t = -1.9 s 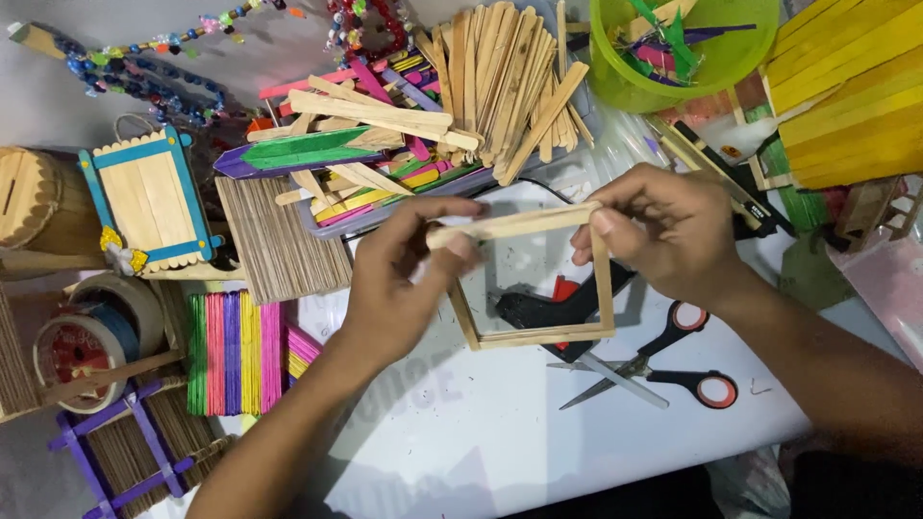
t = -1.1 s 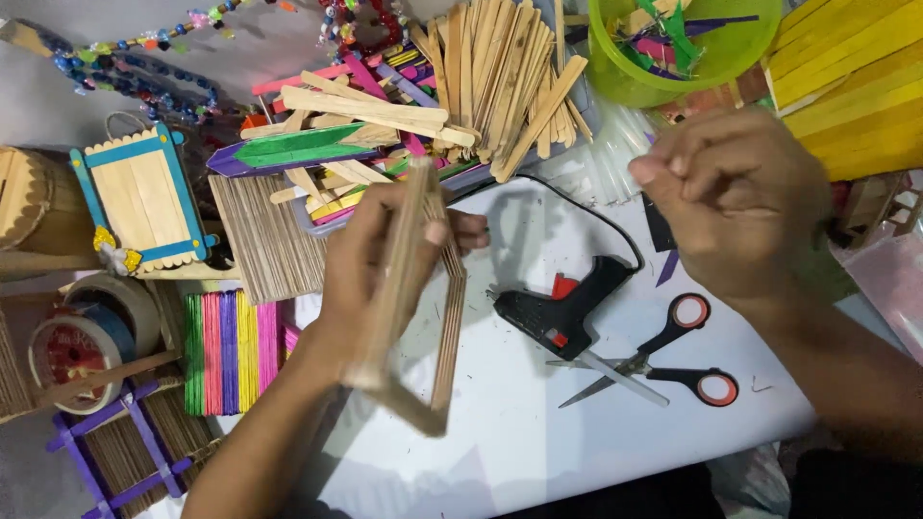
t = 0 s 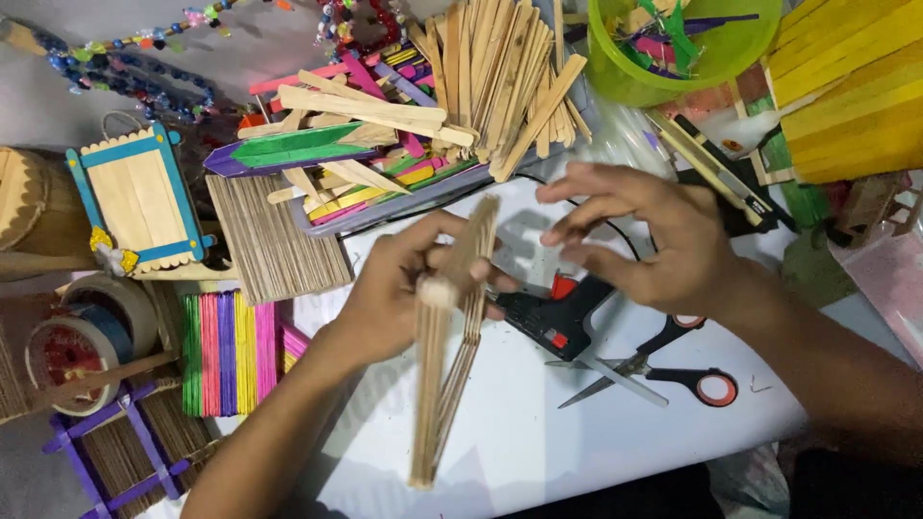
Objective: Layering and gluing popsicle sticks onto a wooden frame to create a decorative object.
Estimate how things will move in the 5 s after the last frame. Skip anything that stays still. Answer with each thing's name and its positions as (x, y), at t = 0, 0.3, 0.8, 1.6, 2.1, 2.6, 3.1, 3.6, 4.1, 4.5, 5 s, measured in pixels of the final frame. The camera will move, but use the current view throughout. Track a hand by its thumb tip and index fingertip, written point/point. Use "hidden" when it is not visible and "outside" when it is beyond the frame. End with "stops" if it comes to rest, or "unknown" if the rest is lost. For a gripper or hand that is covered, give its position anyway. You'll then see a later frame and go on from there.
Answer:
square popsicle stick frame: (453, 334) (535, 375) (544, 373) (516, 256) (517, 266) (476, 300) (494, 323) (501, 315) (494, 303) stops
black hot glue gun: (558, 311) (558, 311) (558, 311) (558, 311) (558, 311) (548, 317) (658, 202) (584, 219) (596, 212) (590, 214) (583, 215)
left hand: (488, 281)/(494, 249) (523, 313)/(530, 281) (516, 290)/(519, 280) (442, 218)/(442, 165) (433, 216)/(448, 195) (414, 209)/(438, 194) (488, 269)/(488, 251) (488, 259)/(487, 246) (494, 241)/(497, 238) (501, 249)/(503, 236) (500, 247)/(493, 238)
right hand: (558, 255)/(577, 170) (544, 274)/(528, 244) (541, 259)/(520, 242) (596, 202)/(569, 180) (631, 170)/(588, 141) (594, 302)/(544, 295) (651, 251)/(628, 214) (578, 250)/(577, 229) (596, 244)/(607, 248) (591, 243)/(610, 242) (581, 245)/(599, 234)

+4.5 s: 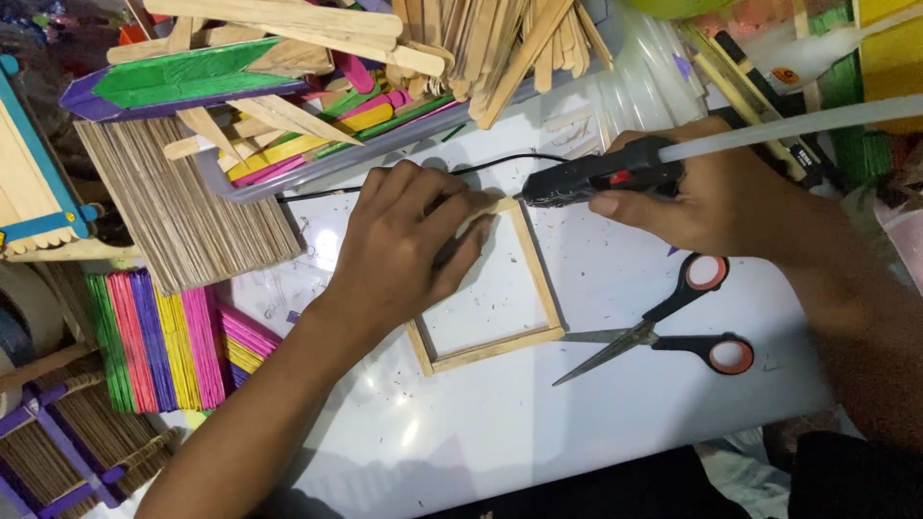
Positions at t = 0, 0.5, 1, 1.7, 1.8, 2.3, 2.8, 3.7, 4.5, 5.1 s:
right hand: (598, 206)/(621, 204) (585, 209)/(607, 193) (588, 212)/(599, 176) (590, 216)/(612, 197) (586, 215)/(593, 173) (586, 219)/(606, 165) (589, 219)/(622, 177) (590, 211)/(612, 174) (587, 219)/(626, 199) (604, 214)/(627, 186)

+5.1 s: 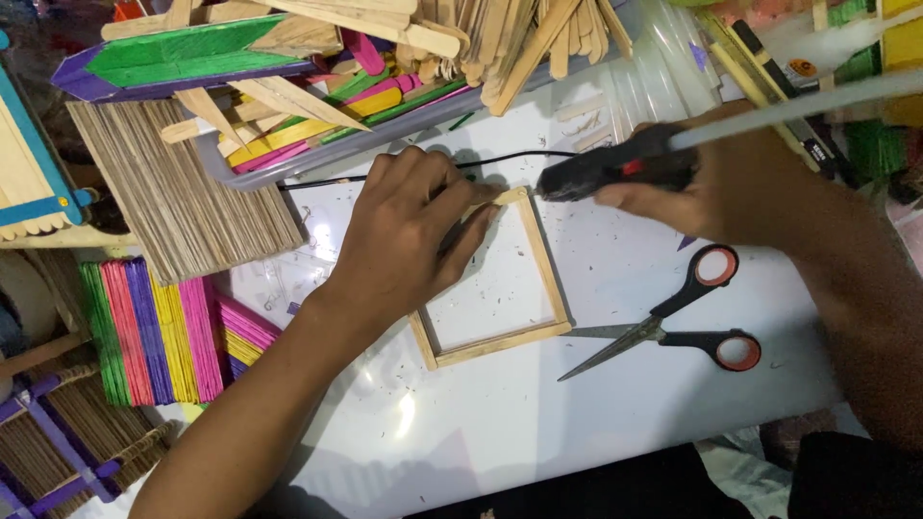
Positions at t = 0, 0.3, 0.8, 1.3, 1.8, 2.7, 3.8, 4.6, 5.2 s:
square popsicle stick frame: (483, 278) (483, 279) (477, 264) (481, 268) (481, 268) (482, 268) (482, 269) (452, 393) (521, 264)
black hot glue gun: (620, 164) (698, 137) (636, 253) (635, 264) (629, 266) (629, 262) (647, 239) (558, 247) (552, 253)
left hand: (490, 202)/(484, 193) (493, 204)/(476, 195) (482, 187)/(462, 184) (488, 197)/(474, 186) (488, 195)/(474, 184) (489, 193)/(475, 182) (490, 194)/(478, 181) (450, 281)/(441, 253) (471, 240)/(489, 173)
right hand: (613, 207)/(637, 180) (684, 171)/(684, 199) (622, 296)/(635, 274) (617, 312)/(642, 270) (627, 320)/(623, 232) (624, 316)/(625, 230) (627, 276)/(640, 244) (593, 259)/(557, 203) (615, 87)/(635, 11)

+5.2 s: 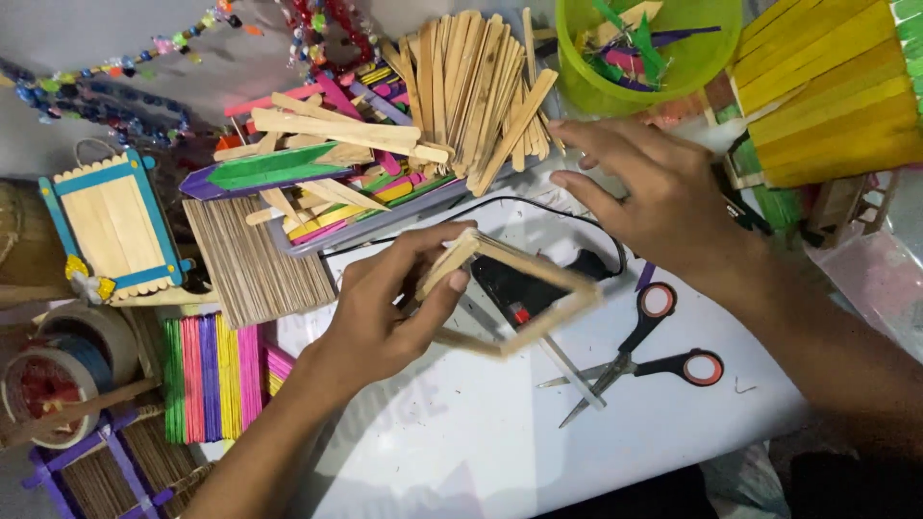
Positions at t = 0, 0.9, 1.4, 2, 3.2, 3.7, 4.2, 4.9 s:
square popsicle stick frame: (493, 293) (520, 350) (510, 337) (499, 313) (496, 313) (496, 315) (493, 314) (489, 311)
plain wooden popsicle stick: hidden hidden (636, 111) (582, 205) (506, 263) (500, 261) stops
left hand: (457, 277)/(468, 232) (474, 312)/(501, 257) (467, 293)/(488, 239) (449, 282)/(465, 241) (451, 277)/(456, 237) (421, 267)/(458, 235) (411, 261)/(452, 234) (404, 261)/(441, 233)
right hand: (555, 175)/(556, 131) (565, 143)/(564, 138) (697, 113)/(712, 92) (633, 245)/(674, 189) (577, 274)/(591, 265) (565, 278)/(580, 270) (557, 276)/(572, 268) (562, 264)/(574, 243)

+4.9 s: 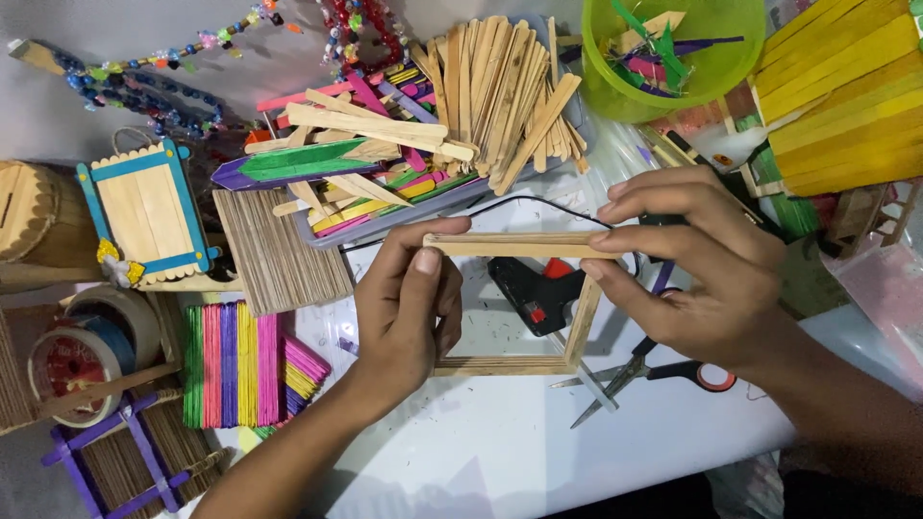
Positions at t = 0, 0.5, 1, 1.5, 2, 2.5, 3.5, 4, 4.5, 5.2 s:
square popsicle stick frame: (511, 304) (511, 304) (512, 306) (513, 305) (510, 286) (514, 325) (508, 333) (505, 326) (512, 327) (545, 281)
plain wooden popsicle stick: (519, 249) (520, 250) (521, 251) (520, 248) (517, 233) (508, 266) (514, 280) (516, 276) (518, 278) (551, 246)
left hand: (429, 253)/(465, 227) (430, 258)/(464, 230) (430, 258)/(468, 231) (422, 251)/(461, 227) (453, 253)/(446, 197) (500, 271)/(486, 267) (513, 277)/(506, 272) (509, 276)/(504, 268) (519, 274)/(505, 269) (458, 268)/(475, 243)
right hand: (583, 261)/(596, 240) (582, 260)/(593, 240) (580, 255)/(590, 240) (631, 256)/(617, 221) (610, 240)/(603, 223) (579, 263)/(569, 246) (564, 274)/(546, 252) (568, 276)/(543, 247) (566, 275)/(555, 261) (642, 231)/(628, 213)

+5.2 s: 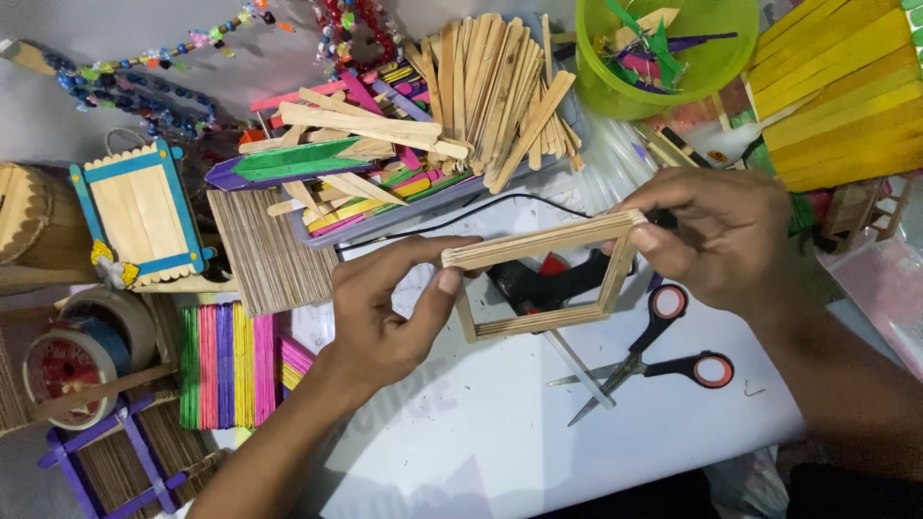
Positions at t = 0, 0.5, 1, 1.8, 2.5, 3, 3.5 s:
square popsicle stick frame: (539, 278) (542, 274) (528, 274) (509, 268) (515, 284) (528, 275) (538, 274)
plain wooden popsicle stick: (545, 244) (548, 265) (543, 296) (521, 312) (525, 313) (532, 296) (547, 290)
left hand: (452, 266)/(469, 241) (457, 305)/(468, 264) (474, 338)/(473, 300) (494, 318)/(485, 300) (513, 327)/(495, 297) (487, 313)/(470, 274) (481, 325)/(460, 283)
right hand: (636, 228)/(623, 210) (637, 238)/(622, 208) (625, 258)/(612, 229) (599, 302)/(588, 267) (590, 319)/(592, 284) (606, 300)/(613, 265) (630, 280)/(626, 245)

